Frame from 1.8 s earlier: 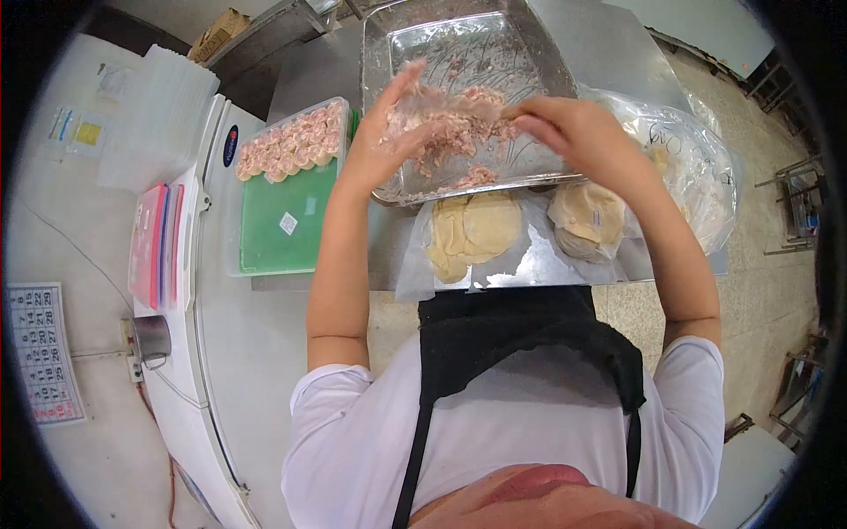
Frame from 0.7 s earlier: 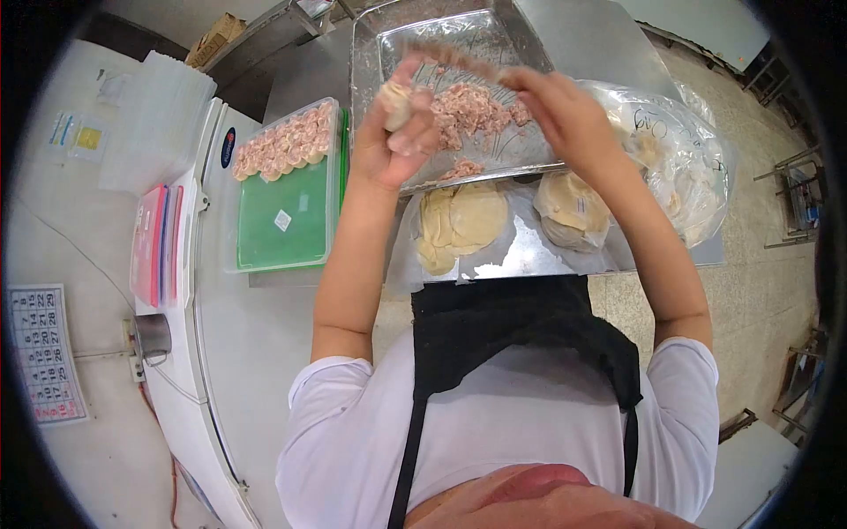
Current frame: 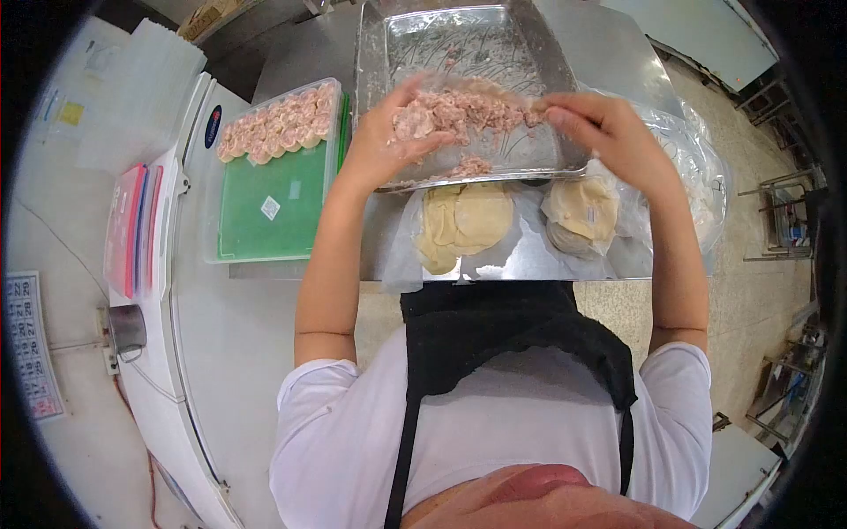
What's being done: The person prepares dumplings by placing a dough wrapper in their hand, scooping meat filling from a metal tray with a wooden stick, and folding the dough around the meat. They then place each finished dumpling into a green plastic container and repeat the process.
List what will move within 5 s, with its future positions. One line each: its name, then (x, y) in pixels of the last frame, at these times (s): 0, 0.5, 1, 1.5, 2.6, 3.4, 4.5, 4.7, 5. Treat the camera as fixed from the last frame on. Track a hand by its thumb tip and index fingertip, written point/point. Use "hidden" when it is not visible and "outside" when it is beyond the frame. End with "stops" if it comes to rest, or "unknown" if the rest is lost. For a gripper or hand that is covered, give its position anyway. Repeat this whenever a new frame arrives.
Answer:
wooden spreading stick: (510, 97) (463, 102) (530, 106) (496, 109) (477, 100) stops
meat dumpling: (413, 122) (400, 114) (410, 100) (429, 102) (242, 153) (246, 159) stops
dumpling wrapper with filling: hidden hidden hidden hidden hidden hidden (475, 208) (478, 204) (435, 179)
left hand: (451, 129)/(418, 58) (436, 131)/(417, 103) (447, 107)/(409, 44) (467, 112)/(450, 89) (255, 154)/(225, 127) (501, 227)/(501, 212) (456, 220)/(466, 200) (459, 220)/(468, 205) (420, 161)/(422, 153)
right hand: (552, 112)/(545, 104) (521, 110)/(514, 93) (571, 114)/(567, 104) (556, 115)/(551, 102) (511, 99)/(512, 97) (514, 100)/(512, 95) (513, 100)/(515, 95) (510, 106)/(510, 98) (514, 114)/(516, 102)

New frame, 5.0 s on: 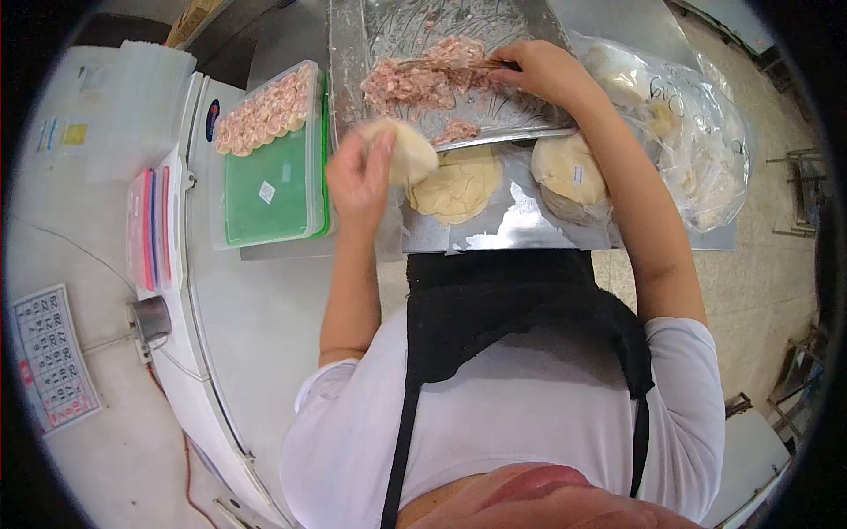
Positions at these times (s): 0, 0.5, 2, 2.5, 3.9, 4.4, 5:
wooden spreading stick: (461, 63) (435, 49) (481, 78) (431, 58) (498, 86) (491, 112) (468, 118)
dumpling wrapper with filling: (404, 151) (324, 78) (330, 79) (321, 84) (330, 79) stops
left hand: (385, 135)/(387, 126) (299, 75)/(302, 66) (309, 69)/(316, 59) (307, 76)/(306, 66) (316, 73)/(315, 64) (317, 71)/(327, 61) (315, 73)/(320, 59)
right hand: (495, 70)/(498, 58) (475, 49)/(471, 41) (501, 60)/(527, 54) (443, 40)/(464, 38) (521, 80)/(548, 72) (518, 94)/(543, 88) (477, 104)/(502, 113)

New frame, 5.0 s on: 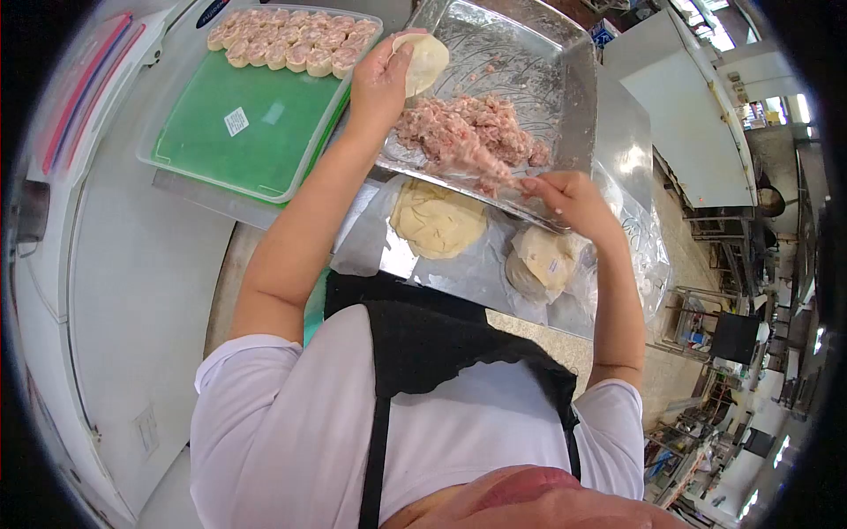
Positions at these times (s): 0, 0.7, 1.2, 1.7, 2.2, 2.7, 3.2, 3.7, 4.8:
wooden spreading stick: (506, 180) (530, 128) (546, 164) (551, 120) (518, 173) (536, 171) (556, 187) (514, 202) (549, 196)
dumpling wrapper with filling: (421, 62) (499, 101) (470, 128) (470, 85) (474, 151) (473, 121) (501, 151) (473, 159) (486, 158)
left hand: (412, 44)/(423, 35) (443, 34)/(512, 50) (413, 75)/(477, 89) (491, 92)/(492, 60) (487, 179)/(502, 153) (492, 158)/(489, 109) (511, 185)/(525, 147) (497, 196)/(494, 159) (506, 199)/(499, 160)
right hand: (527, 178)/(530, 192) (538, 144)/(535, 132) (587, 197)/(588, 181) (591, 170)/(578, 164) (542, 189)/(537, 170) (576, 198)/(570, 185) (590, 237)/(593, 212) (565, 251)/(559, 224) (598, 248)/(596, 221)

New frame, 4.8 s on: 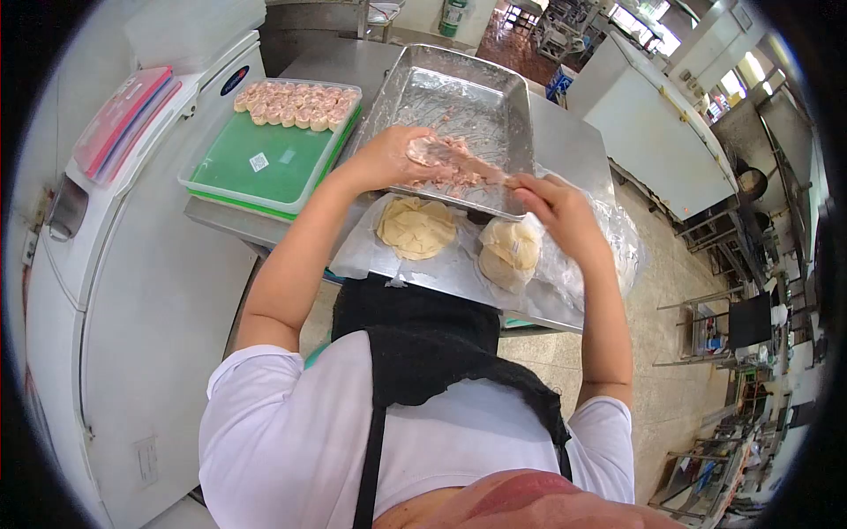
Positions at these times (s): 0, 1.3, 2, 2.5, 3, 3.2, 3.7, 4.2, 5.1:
wooden spreading stick: (474, 165) (466, 169) (686, 169) hidden hidden hidden hidden hidden hidden
dumpling wrapper with filling: (426, 151) (435, 154) (281, 122) hidden hidden hidden hidden hidden hidden
dumpling wrapper with filling: hidden hidden hidden hidden hidden hidden hidden (434, 221) (423, 178)
left hand: (444, 174)/(437, 152) (453, 179)/(455, 153) (295, 134)/(287, 113) unknown
right hand: (521, 191)/(519, 178) (509, 188)/(507, 176) (680, 202)/(665, 192) unknown

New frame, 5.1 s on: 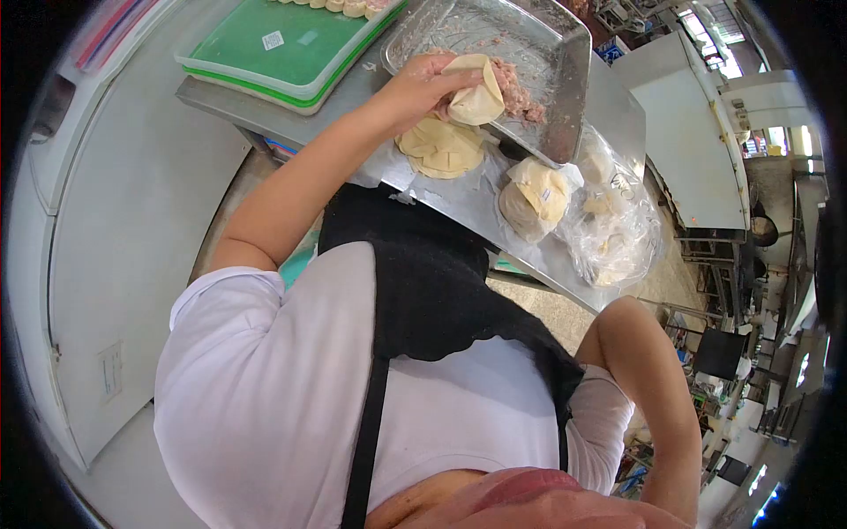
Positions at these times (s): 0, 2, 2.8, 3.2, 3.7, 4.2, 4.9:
wooden spreading stick: hidden hidden hidden (776, 211) (487, 94) (496, 73) (500, 69)
dumpling wrapper with filling: (474, 90) hidden (456, 40) (448, 37) (424, 9) (432, 7) (436, 8)

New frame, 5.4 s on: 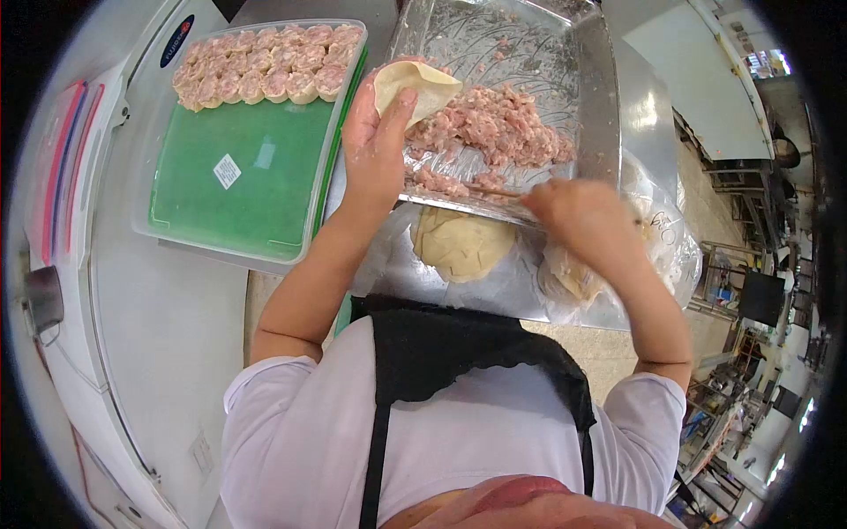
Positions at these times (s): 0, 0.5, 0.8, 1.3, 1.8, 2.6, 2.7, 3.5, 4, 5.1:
wooden spreading stick: (498, 192) (442, 184) (473, 191) (581, 157) (594, 175) (583, 212) (577, 208) (540, 189) (560, 167) (544, 150)
dumpling wrapper with filling: (416, 91) (405, 88) (392, 89) (564, 131) (508, 121) (528, 183) (533, 194) (504, 170) (473, 119) (393, 112)
left hand: (410, 86)/(416, 59) (392, 91)/(398, 60) (383, 90)/(383, 60) (507, 77)/(573, 83) (460, 53)/(510, 67) (545, 208)/(564, 175) (549, 214)/(559, 187) (534, 195)/(548, 151) (501, 159)/(493, 123) (428, 149)/(414, 94)
right hand: (536, 201)/(549, 199) (477, 192)/(484, 193) (502, 193)/(503, 192) (600, 196)/(586, 179) (615, 212)/(617, 180) (602, 235)/(587, 204) (598, 225)/(586, 190) (601, 220)/(586, 192) (594, 180)/(595, 179) (579, 185)/(571, 159)

